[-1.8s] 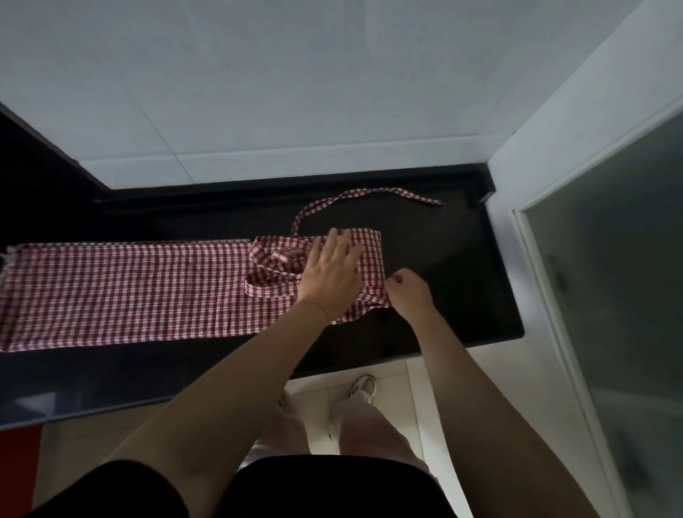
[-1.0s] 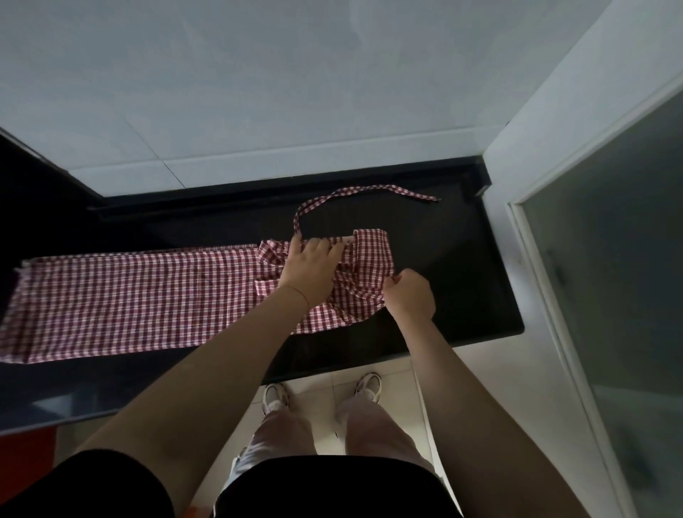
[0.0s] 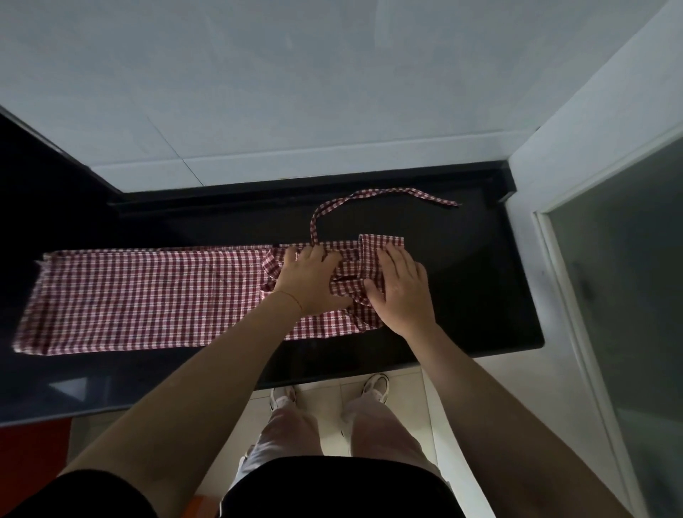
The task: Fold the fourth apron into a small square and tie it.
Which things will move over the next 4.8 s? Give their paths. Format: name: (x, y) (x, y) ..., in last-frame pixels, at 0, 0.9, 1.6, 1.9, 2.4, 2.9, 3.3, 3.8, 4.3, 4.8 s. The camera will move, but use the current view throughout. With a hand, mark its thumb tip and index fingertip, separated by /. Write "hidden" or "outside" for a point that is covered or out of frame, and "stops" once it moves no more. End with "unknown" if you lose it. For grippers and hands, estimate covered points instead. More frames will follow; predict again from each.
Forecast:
red and white checked apron: (219, 297) (218, 295) (226, 294) (236, 300) (271, 299) (276, 301) (278, 301) (295, 299) (291, 295) (289, 293)
left hand: (351, 294)/(338, 256) (298, 248)/(285, 254) (351, 278)/(352, 247) (357, 281)/(351, 248) (343, 270)/(343, 257) (341, 265)/(346, 253) (369, 284)/(366, 253) (265, 291)/(258, 261) (144, 312)/(114, 294) (143, 299)/(146, 301)
right hand: (369, 276)/(383, 252) (369, 250)/(364, 233) (371, 268)/(376, 241) (386, 268)/(391, 240) (424, 265)/(431, 237) (418, 265)/(421, 239) (385, 282)/(391, 254) (302, 279)/(305, 251) (213, 308)/(227, 268) (210, 314)/(224, 273)

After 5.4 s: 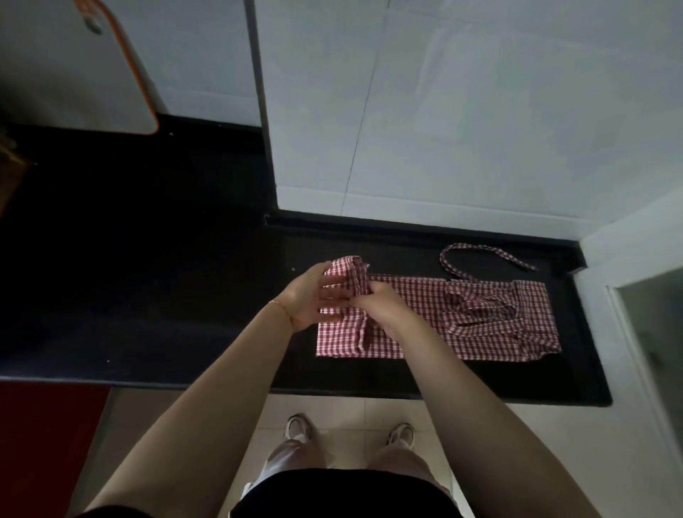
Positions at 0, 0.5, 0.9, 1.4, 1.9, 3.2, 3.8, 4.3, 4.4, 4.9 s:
red and white checked apron: (432, 315) (496, 312) (509, 318) (497, 320) (488, 317) (468, 332) (479, 323) (480, 337) (474, 338) (469, 317)
left hand: (333, 267)/(348, 284) (452, 268)/(458, 277) (496, 304)/(489, 279) (504, 318)/(490, 286) (477, 308)/(466, 279) (455, 369)/(442, 320) (425, 320)/(426, 325) (423, 288)/(415, 294) (422, 294)/(414, 300) (468, 321)/(460, 286)
right hand: (346, 296)/(348, 291) (545, 281)/(534, 291) (570, 292)/(562, 299) (550, 301)/(557, 300) (513, 307)/(514, 292) (461, 361)/(473, 355) (538, 341)/(540, 335) (555, 314)/(544, 313) (543, 315)/(535, 312) (517, 322)/(528, 307)

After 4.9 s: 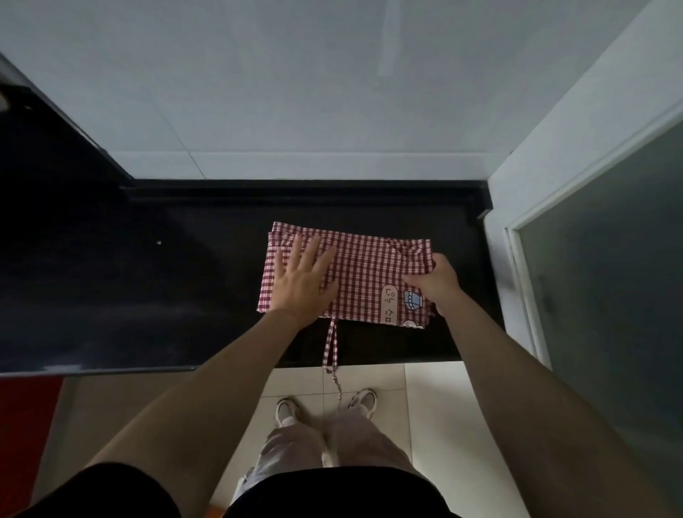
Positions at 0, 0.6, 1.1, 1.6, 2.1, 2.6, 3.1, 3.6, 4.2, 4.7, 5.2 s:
red and white checked apron: (347, 277) (349, 277) (349, 275) (351, 277) (352, 277) (346, 278) (328, 271) (309, 268) (305, 273) stops
left hand: (337, 281)/(330, 244) (355, 287)/(341, 252) (358, 281)/(342, 246) (365, 300)/(351, 249) (365, 309)/(351, 240) (357, 311)/(345, 243) (347, 305)/(340, 248) (284, 289)/(274, 268) (261, 273)/(271, 266) (300, 291)/(303, 252) (296, 313)/(298, 241)
right hand: (404, 277)/(422, 260) (410, 255)/(421, 257) (425, 252)/(430, 252) (416, 274)/(439, 265) (406, 271)/(428, 263) (389, 276)/(402, 273) (346, 271)/(346, 259) (281, 269)/(295, 256) (263, 284)/(277, 272) (301, 296)/(304, 257) (310, 305)/(309, 239)

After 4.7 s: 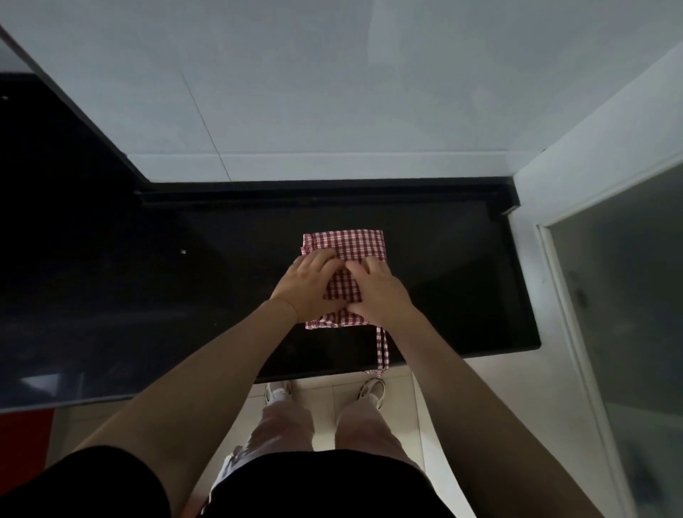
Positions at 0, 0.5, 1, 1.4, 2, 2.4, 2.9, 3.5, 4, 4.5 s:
red and white checked apron: (345, 278) (346, 278) (347, 274) (343, 275) (329, 270) (328, 273) (346, 275) (347, 269) (375, 260) (366, 112)
left hand: (344, 298)/(342, 257) (340, 320)/(335, 245) (354, 315)/(349, 252) (363, 314)/(349, 258) (327, 304)/(323, 263) (313, 259)/(306, 242) (319, 284)/(343, 256) (331, 301)/(339, 258) (370, 263)/(357, 254) (377, 94)/(369, 97)
right hand: (346, 303)/(345, 262) (353, 311)/(348, 243) (361, 284)/(391, 246) (350, 281)/(360, 276) (325, 297)/(333, 284) (322, 315)/(327, 290) (345, 313)/(345, 287) (369, 299)/(372, 282) (392, 255)/(387, 245) (480, 45)/(485, 38)

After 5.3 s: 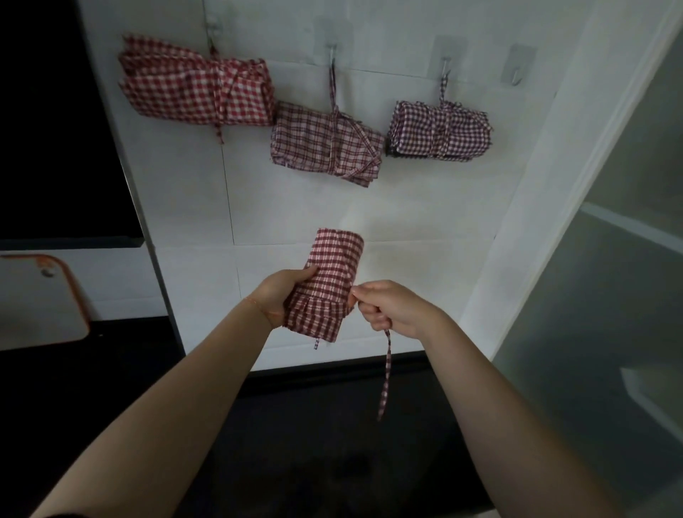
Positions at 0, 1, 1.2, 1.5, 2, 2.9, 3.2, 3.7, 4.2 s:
red and white checked apron: (324, 284) (365, 340) (342, 317) (333, 317) (326, 291) (347, 341) (356, 341) (351, 395) (349, 433)
left hand: (320, 272)/(325, 286) (363, 324)/(371, 328) (342, 303)/(343, 312) (333, 300)/(338, 306) (321, 279)/(330, 284) (350, 334)/(352, 313) (353, 335)/(359, 308) (362, 374)/(352, 374) (338, 422)/(324, 420)

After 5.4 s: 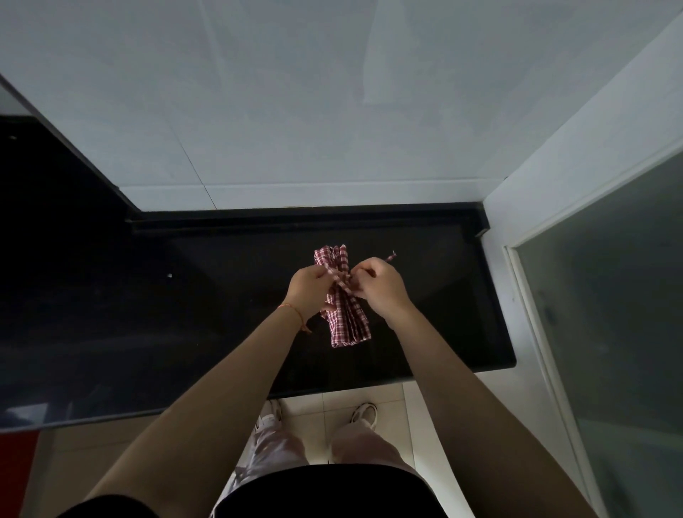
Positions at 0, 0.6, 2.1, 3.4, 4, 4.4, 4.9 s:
red and white checked apron: (341, 296) (340, 294) (326, 282) (321, 294) (320, 296) (311, 295) (307, 307)
left hand: (334, 274)/(339, 280) (333, 268)/(338, 277) (315, 269)/(319, 280) (309, 295)/(291, 285) (313, 280)/(304, 296) (312, 278)/(319, 277) (329, 299)/(329, 292)
right hand: (357, 270)/(349, 270) (347, 282)/(341, 282) (347, 274)/(342, 275) (331, 278)/(336, 283) (324, 286)/(329, 283) (325, 283)/(320, 285) (319, 250)/(315, 265)

